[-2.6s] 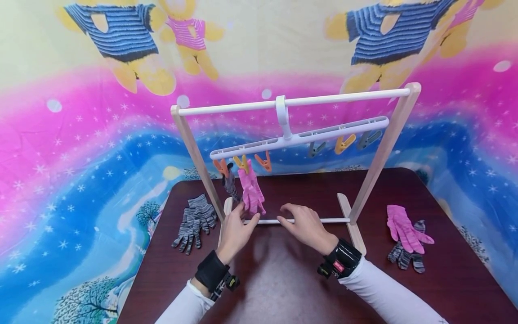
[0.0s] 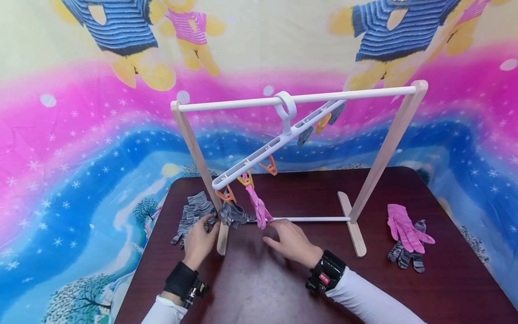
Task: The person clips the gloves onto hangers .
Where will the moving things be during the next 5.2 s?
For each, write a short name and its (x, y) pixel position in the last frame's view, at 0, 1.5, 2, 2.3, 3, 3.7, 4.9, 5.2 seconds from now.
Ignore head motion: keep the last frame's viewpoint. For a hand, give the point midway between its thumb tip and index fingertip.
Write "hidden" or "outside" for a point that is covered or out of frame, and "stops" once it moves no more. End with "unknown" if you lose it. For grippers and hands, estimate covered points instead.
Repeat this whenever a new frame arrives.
left hand: (218, 219) (208, 212) (208, 214) (208, 218) (212, 229) (205, 225) (198, 207) (194, 205)
right hand: (267, 235) (253, 245) (250, 246) (251, 245) (253, 248) stops

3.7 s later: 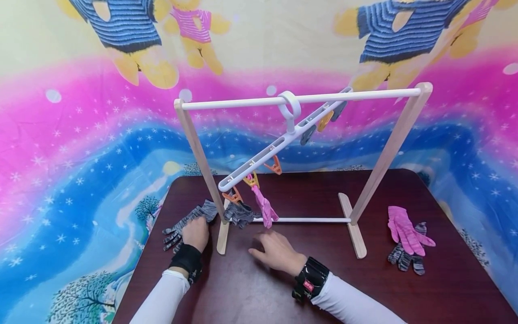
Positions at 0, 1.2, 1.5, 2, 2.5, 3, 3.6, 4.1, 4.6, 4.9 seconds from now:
left hand: (205, 225) (198, 206) (195, 204) (192, 207) (193, 214) (194, 219) (194, 216) (196, 216) (200, 216) (205, 217)
right hand: (254, 246) (255, 247) (256, 247) (259, 245) (256, 253) (259, 256) (267, 251) (269, 249) stops

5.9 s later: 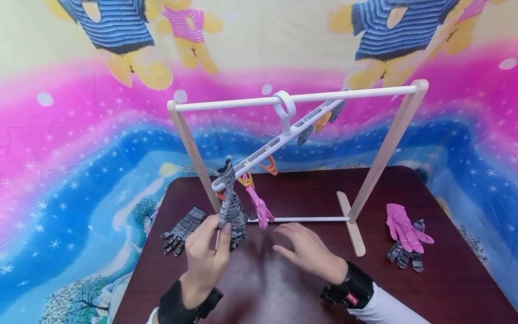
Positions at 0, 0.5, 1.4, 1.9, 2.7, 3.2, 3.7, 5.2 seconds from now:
grey striped knit glove: (231, 206) (248, 206) (264, 203) (273, 204) (276, 210) (275, 211) (274, 213) (273, 215)
left hand: (231, 223) (248, 220) (265, 213) (273, 213) (276, 218) stops
right hand: (277, 240) (282, 233) (293, 224) (300, 213) (302, 194) (298, 180) (286, 167) (265, 170)

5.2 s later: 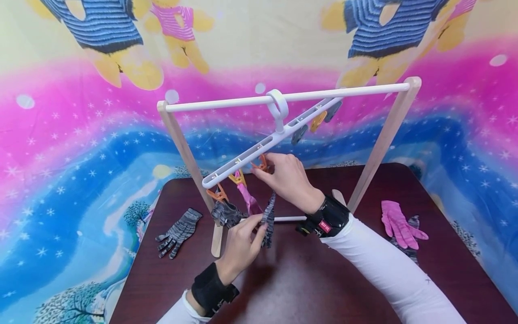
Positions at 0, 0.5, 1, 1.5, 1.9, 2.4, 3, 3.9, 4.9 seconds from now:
grey striped knit glove: (269, 217) (264, 213) (255, 207) (253, 202) (254, 198) stops
left hand: (269, 221) (264, 217) (255, 213) (250, 209) (250, 205) stops
right hand: (260, 170) (258, 168) (257, 166) (258, 163) (256, 159) (257, 158) (258, 158) (253, 157) (253, 159)

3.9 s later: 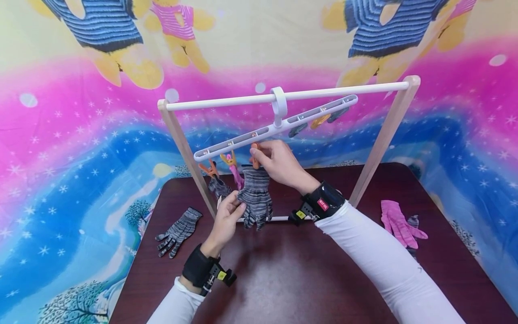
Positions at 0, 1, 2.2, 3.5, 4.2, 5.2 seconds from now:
left hand: (250, 200) (251, 202) (253, 201) (251, 193) stops

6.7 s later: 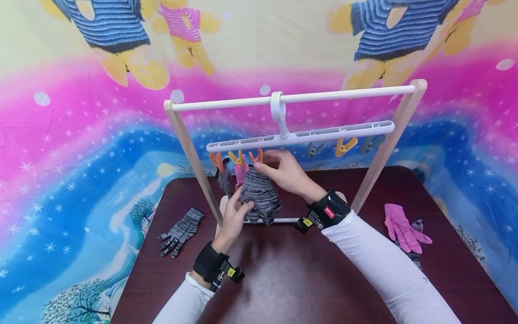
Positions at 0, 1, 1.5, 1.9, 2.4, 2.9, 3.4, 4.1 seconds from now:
left hand: (254, 190) (256, 198) (256, 202) (257, 206) (257, 208) (258, 214) (262, 220) (272, 227)
right hand: (256, 164) (271, 164) (278, 169) (282, 175) (288, 183) (293, 190) (299, 199) (308, 214)

